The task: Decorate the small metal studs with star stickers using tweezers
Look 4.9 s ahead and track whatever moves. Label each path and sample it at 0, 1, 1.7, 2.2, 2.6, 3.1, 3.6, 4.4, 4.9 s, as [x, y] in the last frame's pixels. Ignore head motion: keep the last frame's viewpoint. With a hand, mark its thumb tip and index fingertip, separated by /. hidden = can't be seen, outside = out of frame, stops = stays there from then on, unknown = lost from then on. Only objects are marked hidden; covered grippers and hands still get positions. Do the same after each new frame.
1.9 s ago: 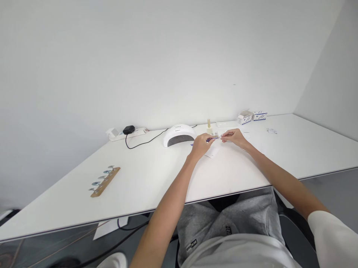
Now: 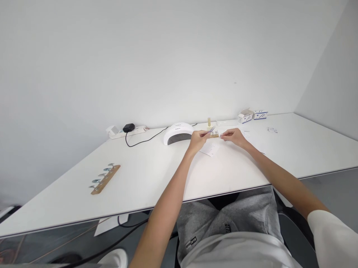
small metal stud with nail tip: [220, 137] [217, 140] [218, 139] [217, 139] [218, 139] [217, 140] [218, 140] [217, 143] [217, 144]
left hand: [211, 134]/[212, 134] [211, 128]/[206, 131] [211, 128]/[206, 131] [211, 128]/[207, 131] [211, 128]/[206, 130] [210, 127]/[205, 130] [207, 127]/[203, 126] stops
right hand: [221, 138]/[222, 138] [217, 141]/[219, 142] [218, 140]/[220, 140] [218, 141]/[219, 141] [218, 140]/[220, 140] [218, 141]/[219, 140] [218, 142]/[218, 141] [217, 144]/[218, 144] [218, 146]/[217, 147]

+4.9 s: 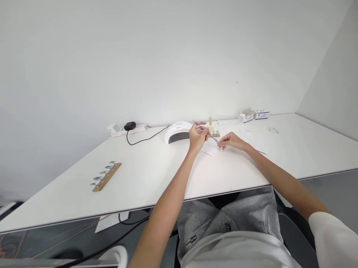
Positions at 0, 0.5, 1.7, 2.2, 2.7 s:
purple tweezers: [208, 133] [208, 133] [200, 129] stops
small metal stud with nail tip: [218, 144] [219, 145] [217, 141] [218, 144] [216, 151]
right hand: [219, 145]/[218, 146] [219, 147]/[219, 148] [218, 143]/[218, 143] [219, 146]/[219, 145] [217, 153]/[216, 151]

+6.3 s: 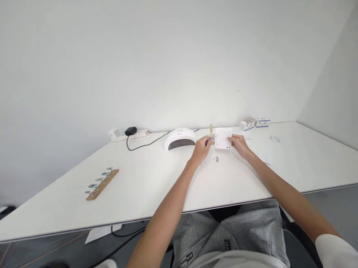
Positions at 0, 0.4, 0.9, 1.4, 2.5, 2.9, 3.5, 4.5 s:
left hand: [211, 139]/[213, 142] [214, 142]/[214, 147] [214, 142]/[214, 147] [214, 143]/[213, 149] stops

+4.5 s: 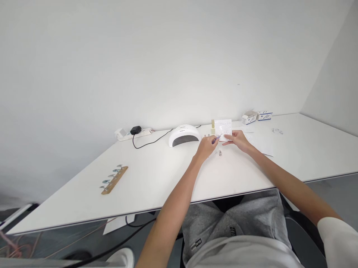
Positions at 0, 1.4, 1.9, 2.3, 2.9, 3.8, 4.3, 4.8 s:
left hand: [218, 139]/[215, 145] [218, 138]/[216, 144] [218, 138]/[216, 144] [218, 137]/[216, 144] [218, 139]/[220, 135] stops

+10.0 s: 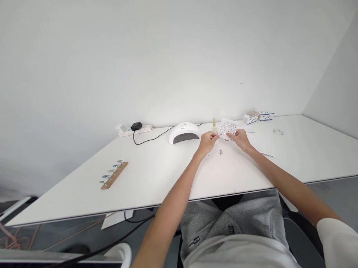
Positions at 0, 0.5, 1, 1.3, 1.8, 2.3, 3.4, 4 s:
small metal stud with nail tip: [221, 152] [221, 152] [221, 152] [221, 151] [223, 144] [225, 136] stops
star sticker sheet: [228, 130] [233, 136] stops
left hand: [219, 136]/[218, 139] [221, 135]/[218, 138] [216, 132]/[214, 132] [215, 132]/[214, 133] [215, 131]/[215, 133] [219, 137]/[219, 137] stops
right hand: [225, 133]/[226, 133] [234, 138]/[240, 132] [225, 155]/[222, 152] [221, 155]/[220, 153] [222, 146]/[223, 146] [225, 138]/[226, 137] stops

